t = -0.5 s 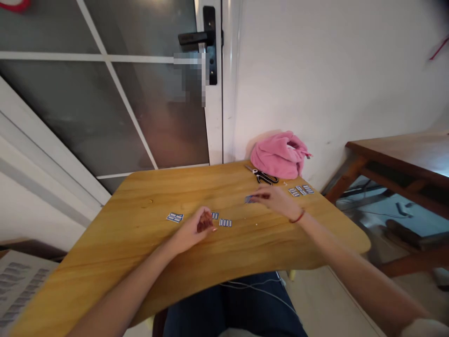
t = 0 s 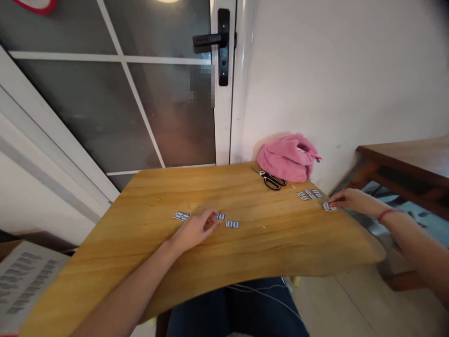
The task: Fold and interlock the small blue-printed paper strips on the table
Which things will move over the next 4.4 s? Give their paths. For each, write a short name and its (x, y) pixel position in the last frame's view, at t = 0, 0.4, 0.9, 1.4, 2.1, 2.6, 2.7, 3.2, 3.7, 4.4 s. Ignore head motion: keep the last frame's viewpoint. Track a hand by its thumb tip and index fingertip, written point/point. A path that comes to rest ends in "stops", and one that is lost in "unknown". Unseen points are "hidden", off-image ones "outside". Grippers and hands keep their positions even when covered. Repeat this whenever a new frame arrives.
blue-printed paper strips: (182, 216) (182, 216) (183, 216) (186, 218) (217, 223) (217, 221) (218, 221) (222, 224) (222, 225) (311, 204)
blue-printed paper strip: (220, 216) (220, 216) (220, 216) (220, 216) (229, 227) (232, 232) (230, 232) hidden hidden hidden
left hand: (217, 222)/(218, 217) (202, 207)/(202, 201) (182, 214)/(180, 208) (188, 219)/(186, 217) (218, 228)/(217, 222) (219, 225)/(216, 221) (219, 225)/(218, 222) (222, 228)/(224, 227) (222, 228)/(225, 226) (221, 219)/(220, 218)
right hand: (330, 205)/(329, 207) (326, 203)/(328, 200) (285, 190)/(289, 192) (222, 225)/(221, 213) (233, 231)/(234, 225) (233, 235)/(233, 230) (231, 233)/(232, 230) (225, 229)/(225, 222) (226, 228)/(226, 227) (312, 203)/(314, 204)

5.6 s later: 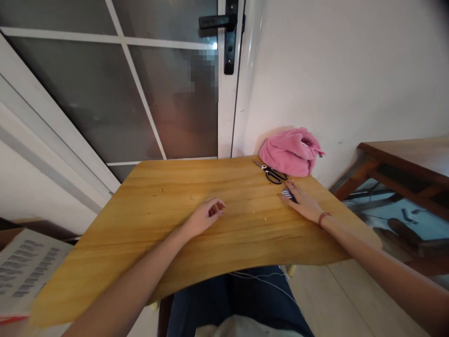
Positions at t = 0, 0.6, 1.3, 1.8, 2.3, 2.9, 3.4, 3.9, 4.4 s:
blue-printed paper strips: hidden (232, 205) (232, 207) (236, 208) (234, 210) (232, 205) (231, 213) stops
left hand: (223, 211)/(224, 209) (223, 209)/(224, 208) (231, 226)/(224, 196) (244, 218)/(236, 191) (237, 210)/(238, 197) (238, 207)/(231, 200) (236, 204)/(235, 200) stops
right hand: (282, 198)/(284, 182) (227, 214)/(227, 197) (233, 206)/(234, 193) (238, 184)/(231, 182) (241, 183)/(238, 182) (241, 183)/(239, 183) (239, 184)/(239, 184) (238, 185)/(238, 185) (236, 188)/(235, 188)

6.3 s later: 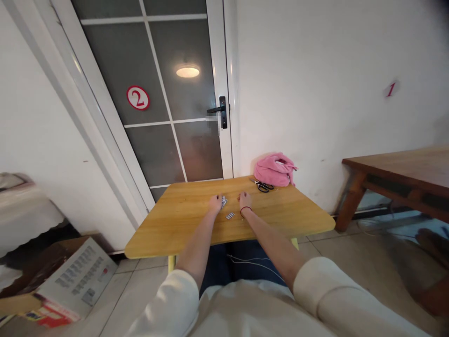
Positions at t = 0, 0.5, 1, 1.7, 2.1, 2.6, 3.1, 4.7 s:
blue-printed paper strips: (223, 201) (213, 201) (203, 200) (206, 201) (213, 200) (216, 195) (224, 190) (219, 196)
right hand: (236, 193)/(234, 196) (231, 216)/(232, 212) (229, 214)/(233, 210) (234, 219)/(234, 215) (228, 201)/(229, 201) (220, 190)/(218, 190) (224, 184)/(221, 186) (224, 190)/(223, 184)

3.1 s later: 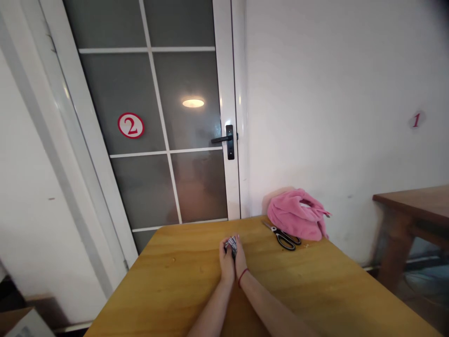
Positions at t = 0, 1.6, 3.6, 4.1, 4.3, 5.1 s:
blue-printed paper strips: (231, 245) (225, 257) (208, 247) (208, 247) (210, 248) (217, 249)
left hand: (230, 242)/(229, 240) (221, 247)/(224, 248) (211, 246)/(214, 249) (212, 249)/(215, 251) (214, 251)/(215, 252) (220, 245)/(220, 246)
right hand: (231, 237)/(226, 237) (232, 247)/(229, 237) (211, 271)/(207, 249) (211, 274)/(207, 248) (210, 277)/(207, 249) (226, 254)/(218, 249)

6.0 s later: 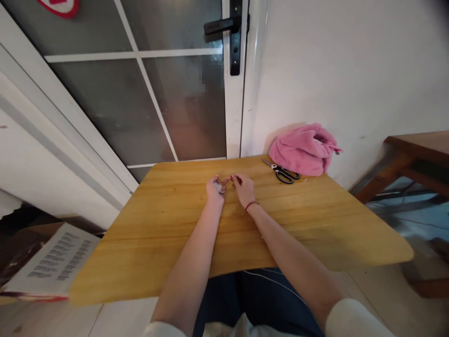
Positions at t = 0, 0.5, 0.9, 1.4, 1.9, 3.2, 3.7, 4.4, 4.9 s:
blue-printed paper strips: (220, 187) (215, 183) (210, 177) (207, 178) (211, 191) (231, 189) (236, 190) (241, 178) (235, 181)
left hand: (219, 178)/(217, 176) (213, 175)/(212, 174) (217, 175)/(218, 174) (212, 176)/(213, 175) (206, 177)/(205, 176) (230, 182)/(232, 173) (233, 178)/(237, 178) (245, 183)/(240, 185) (233, 175)/(230, 185)
right hand: (232, 175)/(229, 179) (230, 175)/(226, 177) (227, 179)/(225, 180) (231, 182)/(228, 181) (214, 202)/(214, 196) unknown

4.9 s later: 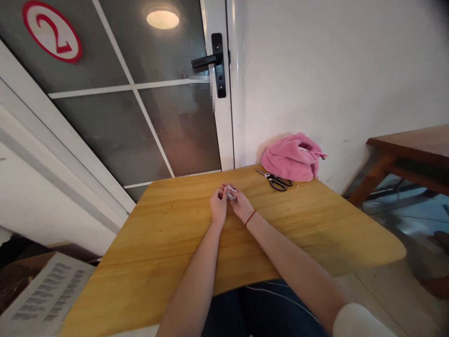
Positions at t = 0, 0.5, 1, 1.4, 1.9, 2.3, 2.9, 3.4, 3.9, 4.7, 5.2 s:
blue-printed paper strips: (231, 193) (235, 191) (237, 192) (235, 191) (228, 189) (228, 187) (231, 185) (232, 188) (225, 191) (223, 194) (221, 192)
left hand: (229, 188)/(226, 197) (224, 191)/(218, 189) (231, 192)/(226, 189) (232, 189)/(232, 195) (226, 188)/(229, 194) (227, 188)/(226, 194) (230, 188)/(229, 194) (232, 189)/(229, 194) (223, 188)/(222, 190) (218, 186)/(222, 190) (219, 186)/(219, 192)
right hand: (229, 190)/(231, 184) (236, 190)/(238, 184) (237, 190)/(239, 182) (234, 188)/(235, 181) (227, 187)/(226, 193) (228, 188)/(229, 196) (232, 184)/(232, 195) (233, 184)/(233, 190) (226, 189)/(227, 197) stops

